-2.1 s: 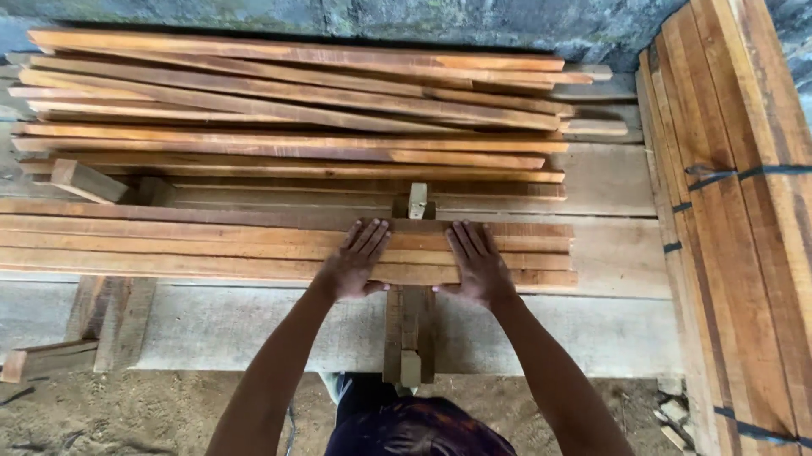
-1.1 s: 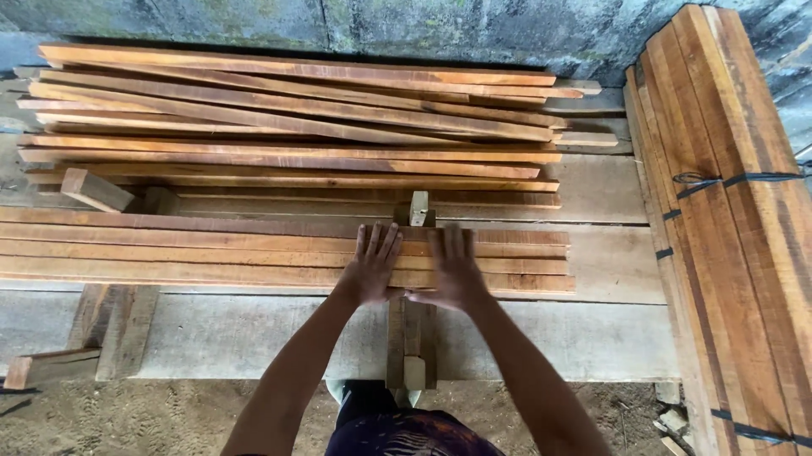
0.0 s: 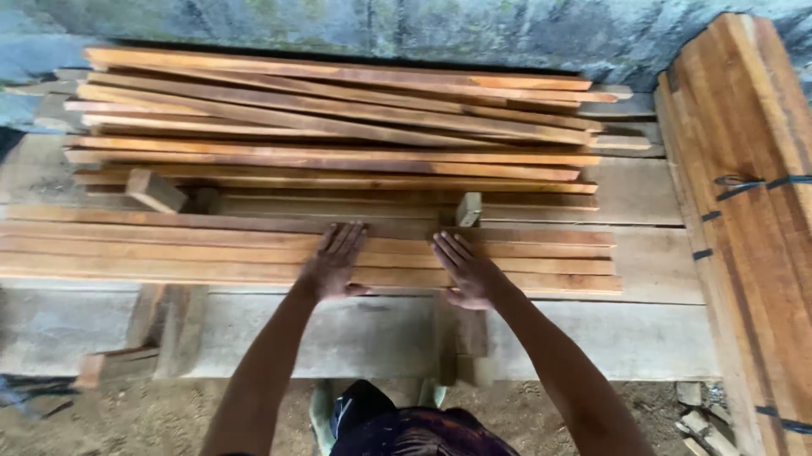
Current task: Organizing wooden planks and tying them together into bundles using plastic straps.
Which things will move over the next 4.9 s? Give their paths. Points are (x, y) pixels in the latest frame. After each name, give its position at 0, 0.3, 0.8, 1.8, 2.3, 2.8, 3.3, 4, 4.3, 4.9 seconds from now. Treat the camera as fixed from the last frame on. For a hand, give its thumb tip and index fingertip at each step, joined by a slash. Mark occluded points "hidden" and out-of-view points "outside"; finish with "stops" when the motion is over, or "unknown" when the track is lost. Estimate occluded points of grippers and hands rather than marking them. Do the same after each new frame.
left hand: (365, 291)/(366, 232) (360, 293)/(366, 234) (270, 295)/(273, 233) (269, 290)/(269, 229) (269, 289)/(274, 230) (155, 296)/(152, 232) (161, 291)/(158, 235) (157, 292)/(156, 236) (153, 288)/(139, 243) (65, 281)/(31, 257)
right hand: (436, 296)/(434, 245) (407, 296)/(389, 233) (334, 296)/(339, 230) (331, 290)/(332, 230) (286, 291)/(280, 227) (239, 292)/(248, 228) (219, 289)/(218, 227) (203, 284)/(206, 230) (202, 285)/(220, 245) (221, 276)/(224, 256)

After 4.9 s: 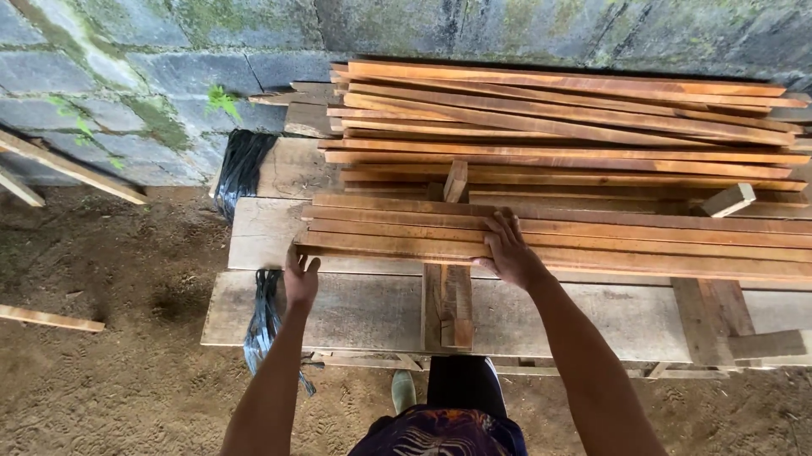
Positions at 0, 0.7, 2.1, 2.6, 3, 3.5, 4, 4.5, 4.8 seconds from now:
left hand: (321, 263)/(297, 240) (319, 261)/(299, 234) (299, 224)/(303, 222) (303, 233)/(306, 223) (303, 233)/(306, 222) (301, 230)/(300, 223) (295, 236)/(300, 222) (300, 238)/(304, 223) (302, 239)/(305, 224)
right hand: (478, 261)/(488, 242) (482, 264)/(493, 245) (488, 245)/(480, 230) (489, 249)/(487, 234) stops

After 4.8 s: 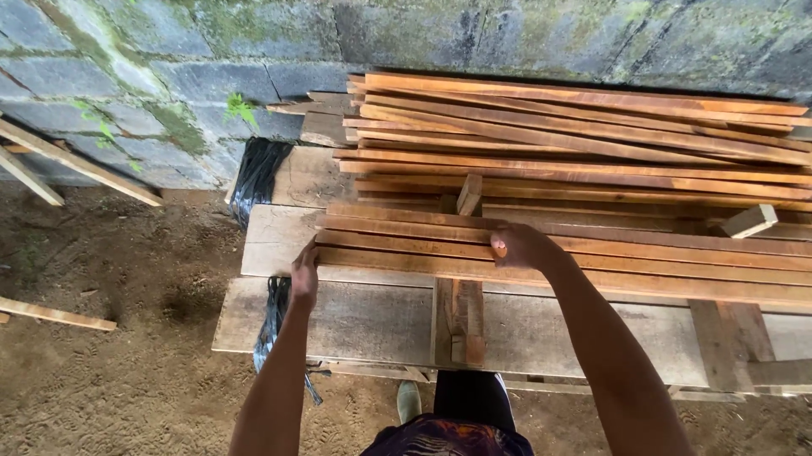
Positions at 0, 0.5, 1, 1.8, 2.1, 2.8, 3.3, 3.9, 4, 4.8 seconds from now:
long orange-brown wooden plank: (594, 247) (593, 246) (602, 248) (629, 251) (617, 250) (592, 244) stops
left hand: (315, 247)/(318, 232) (309, 232)/(312, 222) (329, 229)/(333, 227) (360, 230)/(346, 233) (340, 233)/(329, 234) (316, 224)/(328, 226) (311, 223)/(322, 233) (320, 213)/(329, 205) (321, 214)/(329, 207) (323, 224)/(322, 213)
right hand: (498, 265)/(498, 246) (491, 246)/(490, 225) (487, 245)/(485, 232) (518, 249)/(515, 233) (503, 249)/(500, 233) (478, 245)/(477, 230) (469, 246)/(465, 228) (490, 230)/(499, 221) (486, 229)/(494, 220) (483, 230)/(488, 225)

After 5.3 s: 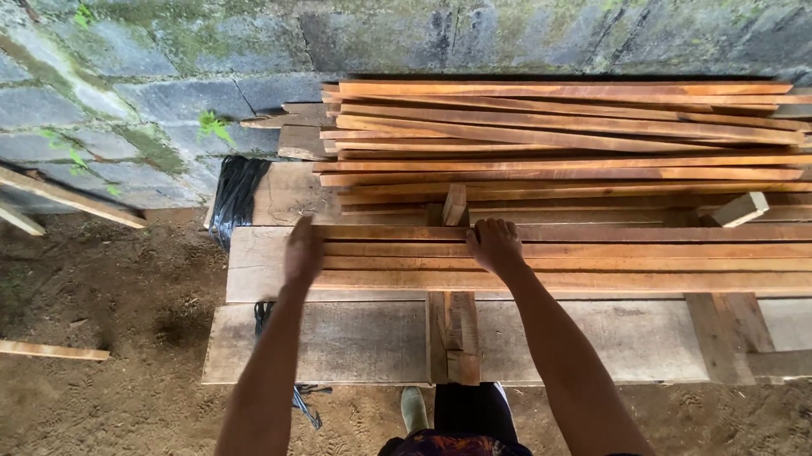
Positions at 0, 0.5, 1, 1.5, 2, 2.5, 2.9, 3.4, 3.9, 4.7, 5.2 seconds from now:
long light-orange wooden plank: (590, 281) (590, 281) (590, 281) (590, 281) (590, 281) (590, 281) (590, 281) (590, 281) (583, 273) (580, 287) (575, 313)
left hand: (319, 239)/(318, 221) (414, 290)/(405, 231) (411, 294)/(405, 234) (469, 297)/(468, 245) (454, 292)/(462, 245) (497, 293)/(486, 232) (518, 293)/(512, 235) (514, 291)/(510, 234) (487, 287)/(504, 241) (471, 289)/(509, 254) (469, 315)/(499, 279)
right hand: (468, 235)/(480, 234) (478, 279)/(485, 229) (482, 291)/(495, 234) (484, 293)/(494, 237) (503, 294)/(499, 246) (614, 293)/(626, 240) (618, 287)/(636, 240) (622, 285)/(638, 239) (648, 282)/(649, 240) (660, 298)/(652, 256) (667, 322)/(657, 285)

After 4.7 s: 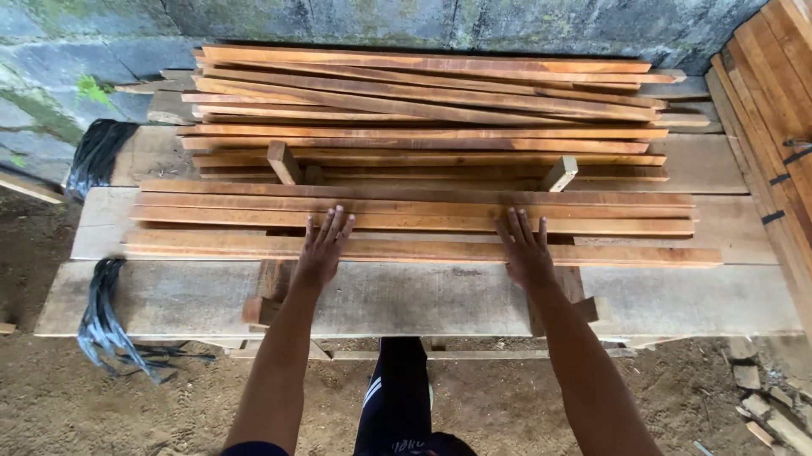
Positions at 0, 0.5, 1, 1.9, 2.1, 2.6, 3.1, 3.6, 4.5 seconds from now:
long light-orange wooden plank: (421, 250) (420, 275) (421, 286) stops
left hand: (330, 255)/(353, 217) (329, 281)/(351, 243) (333, 285)/(340, 277) (353, 301)/(348, 282) (384, 301)/(384, 281) (321, 305)/(316, 287) (320, 297)/(317, 284) (320, 300)/(316, 286) (343, 223)/(342, 233)
right hand: (515, 264)/(498, 220) (515, 285)/(499, 248) (518, 295)/(512, 276) (488, 306)/(494, 292) (439, 305)/(443, 289) (512, 307)/(515, 292) (512, 303)/(508, 286) (508, 306)/(509, 289) (503, 214)/(517, 236)

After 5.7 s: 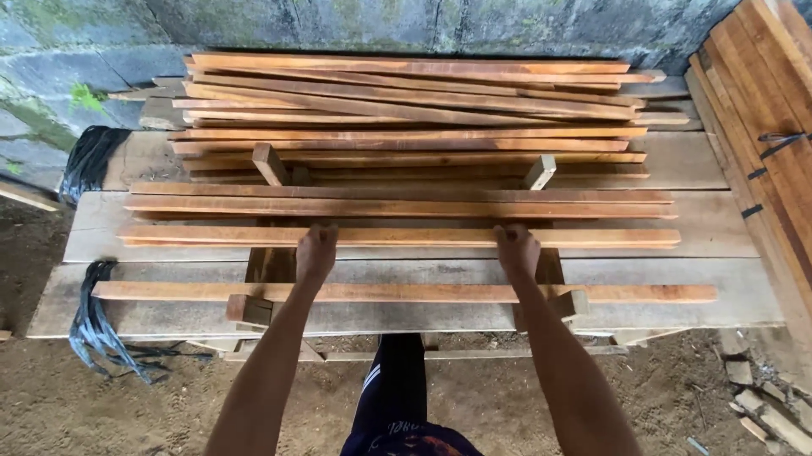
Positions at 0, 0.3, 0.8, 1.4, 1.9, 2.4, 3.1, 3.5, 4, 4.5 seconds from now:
long golden-orange wooden plank: (402, 236) (406, 238) (399, 251) (400, 271) (403, 269) (391, 278) (395, 290) (399, 281) stops
left hand: (336, 227)/(330, 240) (344, 238)/(335, 236) (335, 254)/(327, 250) (359, 303)/(332, 277) (391, 306)/(377, 272) (380, 273)/(365, 284) (372, 265)/(363, 285) (366, 258)/(360, 267) (336, 199)/(338, 210) (332, 202)/(334, 212)
right hand: (496, 227)/(503, 232) (484, 240)/(493, 224) (480, 254)/(492, 254) (473, 304)/(495, 275) (448, 311)/(453, 268) (432, 266)/(451, 281) (431, 267)/(450, 289) (448, 257)/(454, 266) (493, 202)/(493, 217) (491, 207)/(489, 219)

